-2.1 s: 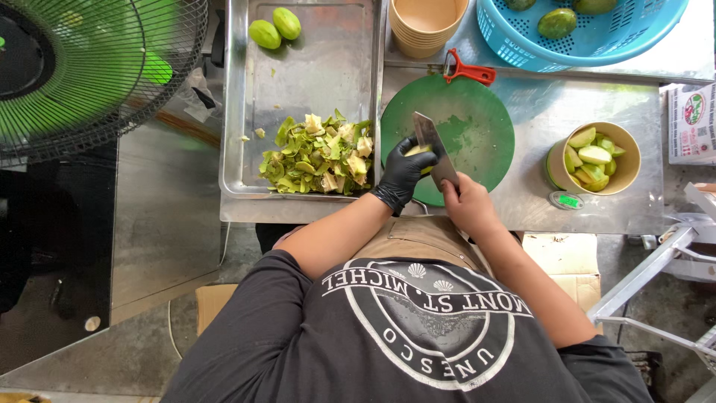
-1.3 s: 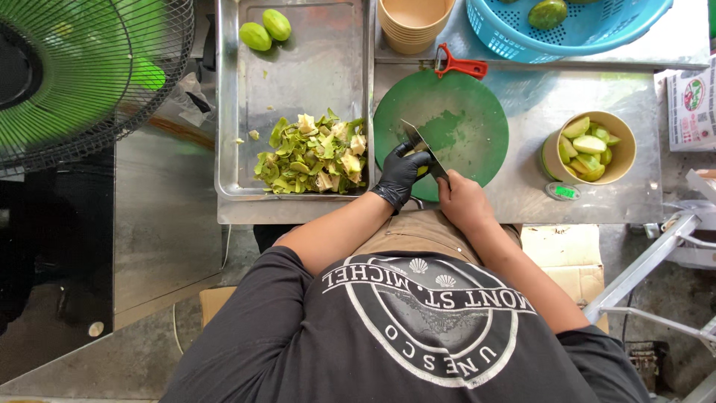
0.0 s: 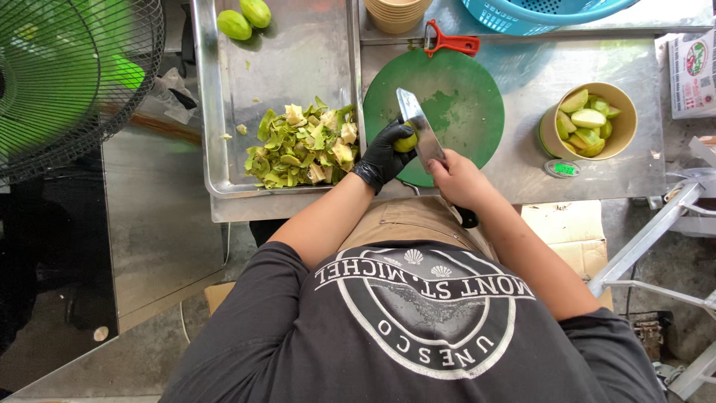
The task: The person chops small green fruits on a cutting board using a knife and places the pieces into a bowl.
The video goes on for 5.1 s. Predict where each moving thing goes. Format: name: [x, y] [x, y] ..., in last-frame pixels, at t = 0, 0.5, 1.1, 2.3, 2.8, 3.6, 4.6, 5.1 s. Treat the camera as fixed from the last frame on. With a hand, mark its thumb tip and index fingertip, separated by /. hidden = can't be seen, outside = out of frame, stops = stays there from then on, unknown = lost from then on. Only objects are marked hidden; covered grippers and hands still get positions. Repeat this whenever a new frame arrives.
large kitchen knife with black handle: [427, 142] [420, 137] [436, 127] [444, 148] [428, 130] [426, 139] [417, 138] [425, 132]
partly cut peeled green fruit: [406, 141] [406, 141] [411, 140] [411, 131] [401, 122] [403, 133] stops
left hand: [406, 129]/[415, 115] [405, 129]/[406, 122] [413, 127]/[406, 113] [431, 153]/[429, 102] [415, 123]/[407, 102] [412, 132]/[414, 113] [406, 133]/[405, 121] [404, 132]/[407, 107]
right hand: [432, 164]/[434, 162] [426, 159]/[431, 158] [443, 146]/[449, 149] [451, 178]/[456, 179] [429, 159]/[427, 156] [432, 163]/[435, 169] [426, 159]/[433, 162] [432, 156]/[439, 158]

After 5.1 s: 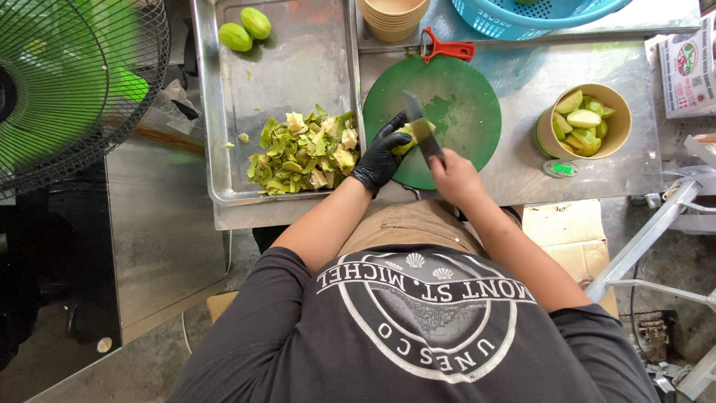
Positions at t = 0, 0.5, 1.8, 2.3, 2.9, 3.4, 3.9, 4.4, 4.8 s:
large kitchen knife with black handle: [425, 137] [454, 143] [427, 126] [433, 130] [449, 129] [450, 157] [441, 151] [431, 135] [424, 148]
partly cut peeled green fruit: [404, 141] [403, 132] [411, 131] [404, 141] [408, 136] [414, 139] [421, 134] [412, 129] [409, 143]
left hand: [405, 137]/[407, 112] [409, 140]/[410, 107] [419, 128]/[423, 111] [408, 135]/[417, 114] [419, 133]/[418, 106] [424, 161]/[422, 99] [433, 150]/[419, 93] [428, 135]/[428, 117] [421, 144]/[422, 132]
right hand: [432, 160]/[440, 163] [460, 170]/[462, 174] [436, 159]/[435, 157] [439, 159]/[442, 161] [450, 155]/[451, 157] [462, 191]/[462, 189] [449, 182]/[454, 183] [435, 170]/[435, 169] [435, 173]/[440, 171]

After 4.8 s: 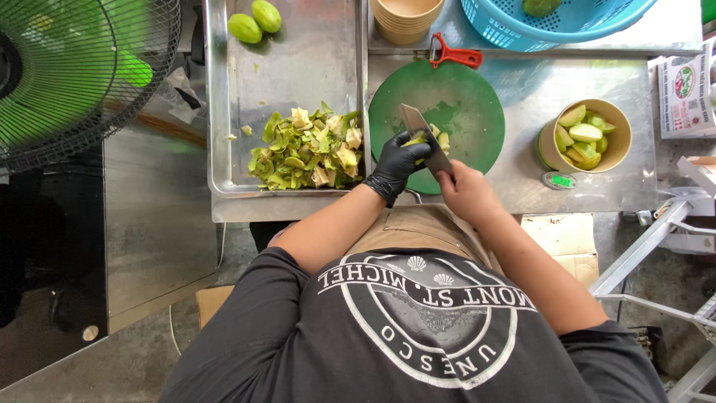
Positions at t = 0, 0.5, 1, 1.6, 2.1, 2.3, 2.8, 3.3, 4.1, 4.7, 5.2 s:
large kitchen knife with black handle: [431, 150] [449, 142] [467, 141] [451, 157] [463, 150] [456, 161] [436, 172] [432, 166] [422, 154] [512, 173] [477, 167]
partly cut peeled green fruit: [415, 144] [408, 147] [414, 141] [411, 133] [417, 121] [417, 141] [410, 150] [412, 154] [413, 155] [348, 145] hidden
left hand: [428, 146]/[428, 134] [413, 139]/[424, 120] [418, 128]/[426, 127] [393, 116]/[413, 105] [410, 126]/[409, 99] [421, 148]/[419, 133] [409, 157]/[395, 151] [401, 158]/[395, 158] [404, 162]/[402, 166] [355, 159]/[344, 136] [442, 172]/[441, 123]
right hand: [441, 175]/[445, 174] [453, 167]/[453, 171] [463, 163]/[466, 170] [458, 188]/[461, 191] [465, 185]/[466, 184] [466, 194]/[467, 183] [452, 197]/[458, 195] [454, 193]/[458, 188] [440, 178]/[444, 173] [511, 193]/[509, 197] [478, 189]/[475, 193]

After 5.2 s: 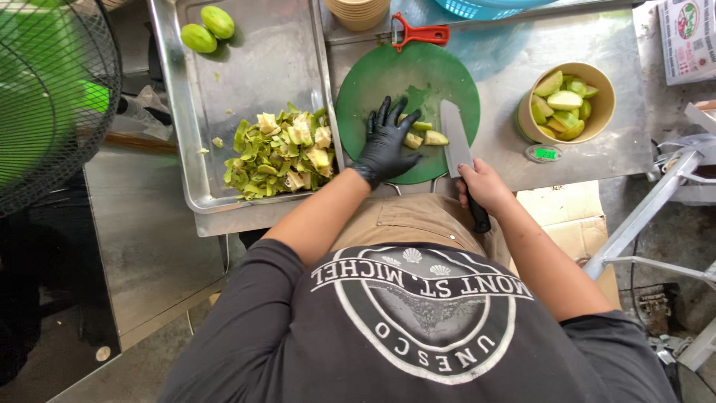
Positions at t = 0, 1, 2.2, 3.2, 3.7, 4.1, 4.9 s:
large kitchen knife with black handle: [456, 146] [630, 84] [482, 160] [582, 200] [584, 194] stops
handful of green fruit chunks: [421, 134] [581, 101] [431, 134] [583, 100] [588, 112] [583, 118] [594, 117]
left hand: [420, 156]/[412, 106] [548, 121]/[559, 107] [412, 158]/[433, 120] [552, 109]/[564, 97] [554, 137]/[540, 127] [545, 151]/[535, 138] [404, 125]/[399, 86]
right hand: [460, 169]/[458, 173] [596, 117]/[605, 118] [490, 181]/[489, 187] [564, 220]/[562, 223] [565, 215]/[563, 219] [563, 217]/[560, 220] [567, 216]/[567, 219]

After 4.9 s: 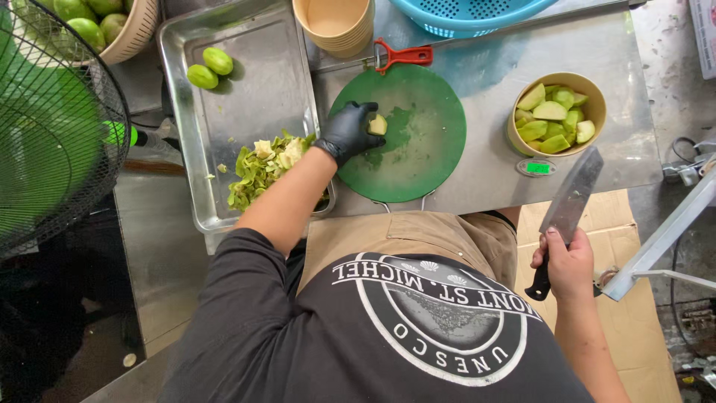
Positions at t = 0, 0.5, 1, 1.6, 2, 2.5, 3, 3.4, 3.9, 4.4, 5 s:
large kitchen knife with black handle: [569, 205] [584, 208] [582, 216] [438, 159] [458, 170] [476, 213] [463, 155] [429, 145] [423, 137] [424, 122] [443, 135]
peeled oval green fruit: [217, 60] [217, 60] [217, 60] [217, 60] [199, 40] [232, 49] [409, 138] [411, 135] [411, 137] [383, 138] hidden
pale green fruit wedge: [377, 124] [511, 106] [524, 98] hidden hidden hidden hidden hidden hidden hidden hidden
left hand: [381, 145]/[374, 107] [505, 113]/[506, 105] [503, 103]/[499, 85] [310, 130]/[306, 107] [219, 56]/[203, 30] [247, 64]/[231, 38] [415, 150]/[406, 129] [407, 145]/[398, 130] [411, 149]/[401, 134] [404, 162]/[378, 126] [423, 126]/[411, 123]
right hand: [553, 230]/[554, 233] [562, 236]/[562, 239] [561, 244]/[562, 246] [450, 194]/[453, 200] [462, 208]/[465, 215] [482, 245]/[486, 231] [470, 190]/[473, 185] [449, 172]/[458, 168] [441, 164]/[449, 163] [439, 154]/[448, 153] [462, 165]/[470, 162]

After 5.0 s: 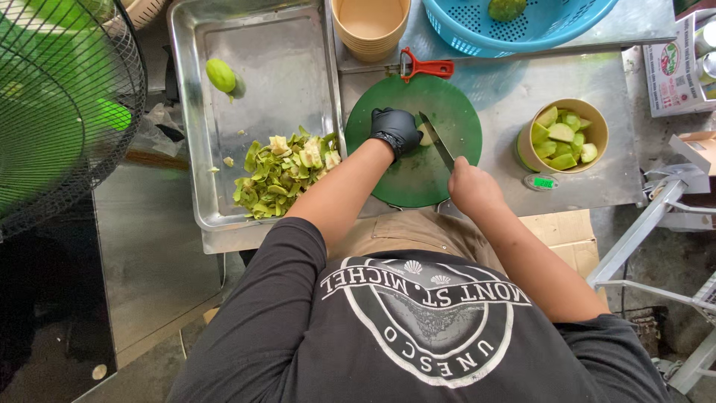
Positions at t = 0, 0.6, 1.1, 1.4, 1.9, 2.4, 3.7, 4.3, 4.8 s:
large kitchen knife with black handle: [439, 144] [430, 135] [505, 188] [547, 228] [567, 241] [606, 226] [418, 168] [405, 145] [420, 174]
peeled oval green fruit: hidden hidden [381, 132] [381, 132] [381, 132] [386, 135] [371, 158] [371, 162] [313, 189]
sliced end of green fruit: [425, 134] [427, 133] [427, 124] [561, 128] [563, 135] [584, 130] stops
left hand: [419, 134]/[406, 131] [416, 134]/[404, 127] [435, 140]/[440, 120] [554, 139]/[562, 116] [565, 147]/[570, 120] [368, 165]/[383, 120] [394, 144]/[392, 93] [389, 129]/[402, 112] [384, 180]/[344, 103]
right hand: [455, 174]/[462, 172] [445, 161]/[451, 160] [505, 217]/[504, 216] [538, 257]/[533, 259] [556, 268]/[551, 271] [583, 253]/[582, 256] [434, 205]/[437, 203] [408, 187]/[409, 185] [431, 214]/[430, 204]

